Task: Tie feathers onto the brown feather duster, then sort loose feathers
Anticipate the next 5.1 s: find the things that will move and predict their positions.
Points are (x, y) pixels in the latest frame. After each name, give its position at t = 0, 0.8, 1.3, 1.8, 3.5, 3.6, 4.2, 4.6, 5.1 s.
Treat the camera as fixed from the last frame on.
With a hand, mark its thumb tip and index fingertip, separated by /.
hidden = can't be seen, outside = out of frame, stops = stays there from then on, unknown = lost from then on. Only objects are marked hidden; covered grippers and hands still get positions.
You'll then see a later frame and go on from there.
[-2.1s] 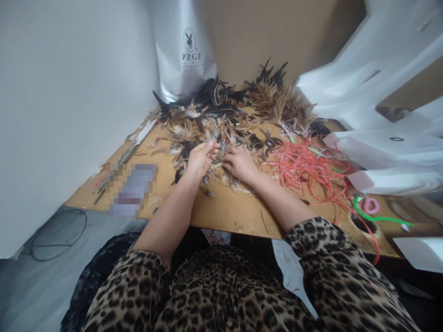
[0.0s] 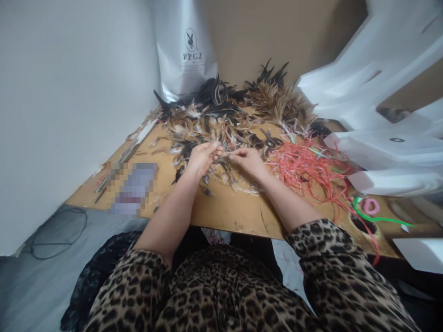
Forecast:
small brown feather bunch: (221, 144) (224, 145) (226, 141) (229, 141) stops
white string: (246, 190) (246, 190) (246, 190) (246, 190) (246, 190) (246, 190) (248, 191) (257, 176) (248, 176)
left hand: (221, 143)/(220, 146) (223, 151)/(225, 151) (226, 146)/(227, 148) (231, 151)/(233, 154) (237, 158)/(236, 164) (235, 156)/(235, 162) (230, 151)/(231, 154) (227, 150)/(228, 149) (232, 155)/(236, 155)
right hand: (229, 156)/(229, 156) (244, 150)/(240, 149) (236, 147)/(235, 150) (236, 149)/(241, 154) (234, 152)/(239, 156) (235, 152)/(239, 154) (262, 194)/(260, 196) (257, 165)/(257, 166) (244, 148)/(247, 149)

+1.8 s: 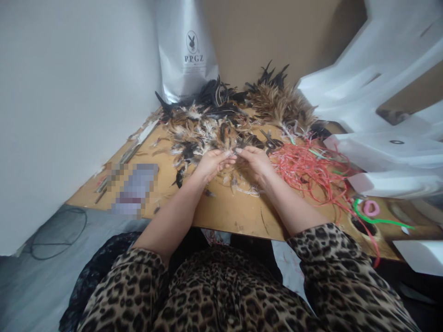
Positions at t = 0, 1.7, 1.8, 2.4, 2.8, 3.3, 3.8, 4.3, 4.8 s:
white string: (246, 191) (246, 191) (246, 191) (248, 193) (257, 177) (249, 178) stops
left hand: (232, 153)/(233, 155) (238, 159)/(237, 165) (236, 157)/(235, 163) (230, 152)/(231, 155) (227, 152)/(229, 151) (233, 157)/(237, 156) (229, 154)/(231, 154) (236, 160)/(234, 165) (241, 182)/(234, 185)
right hand: (237, 150)/(241, 155) (235, 153)/(239, 158) (236, 154)/(239, 156) (262, 195)/(260, 198) (258, 166)/(258, 168) (245, 149)/(247, 150) (239, 157)/(238, 155) (238, 151)/(236, 155) (230, 172)/(232, 179)

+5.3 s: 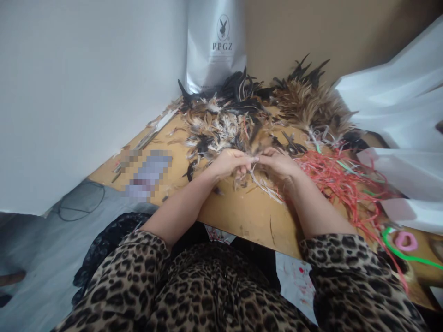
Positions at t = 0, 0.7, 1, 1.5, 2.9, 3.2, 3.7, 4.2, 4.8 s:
small brown feather bunch: (249, 151) (253, 160) (249, 148) (252, 163) (251, 147) stops
left hand: (255, 160)/(250, 167) (257, 178)/(251, 182) (251, 157)/(249, 164) (256, 181)/(250, 186) (254, 160)/(250, 165) (251, 161)/(247, 166) (247, 150)/(249, 152) (251, 156)/(248, 157) (253, 164)/(249, 163)
right hand: (253, 160)/(255, 160) (255, 166)/(256, 168) (253, 158)/(253, 159) (254, 170)/(253, 172) (252, 154)/(258, 155) (252, 154)/(259, 155) (252, 151)/(259, 155) (250, 156)/(253, 159) (252, 152)/(252, 154)

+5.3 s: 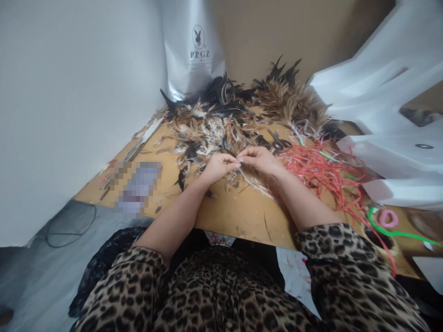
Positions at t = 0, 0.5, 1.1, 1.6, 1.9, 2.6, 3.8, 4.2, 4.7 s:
left hand: (241, 166)/(238, 165) (237, 161)/(234, 158) (238, 164)/(235, 160) (235, 163)/(235, 158) (236, 163)/(235, 160) (235, 163)/(235, 160) (234, 161)/(232, 161) (234, 161)/(231, 162) (238, 157)/(236, 159)

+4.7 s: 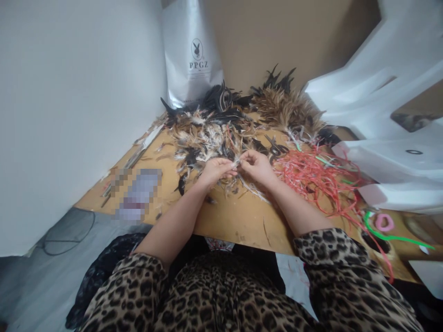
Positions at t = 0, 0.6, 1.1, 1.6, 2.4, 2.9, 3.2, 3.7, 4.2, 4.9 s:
small brown feather bunch: (235, 155) (234, 152) (237, 150) (242, 153) (242, 150) (245, 147) (269, 125) (265, 127) stops
left hand: (236, 164)/(235, 166) (237, 164)/(235, 164) (239, 166)/(238, 169) (239, 171)/(238, 174) (241, 167)/(240, 170) (239, 163)/(238, 162) (236, 160)/(236, 161) stops
right hand: (240, 163)/(240, 162) (237, 162)/(239, 159) (237, 161)/(241, 164) (241, 168)/(244, 170) (241, 161)/(247, 166) (248, 152)/(253, 159) (274, 125)/(280, 133) (269, 137)/(268, 139) (280, 143)/(284, 144) (255, 147)/(258, 149)

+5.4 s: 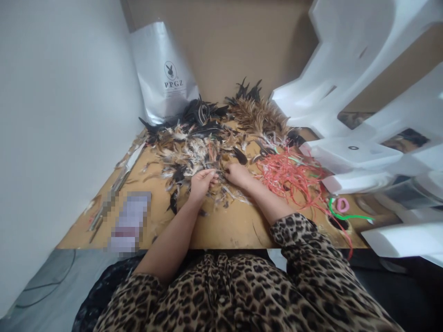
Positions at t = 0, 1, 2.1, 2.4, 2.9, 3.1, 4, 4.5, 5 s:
left hand: (216, 171)/(215, 171) (221, 174)/(221, 175) stops

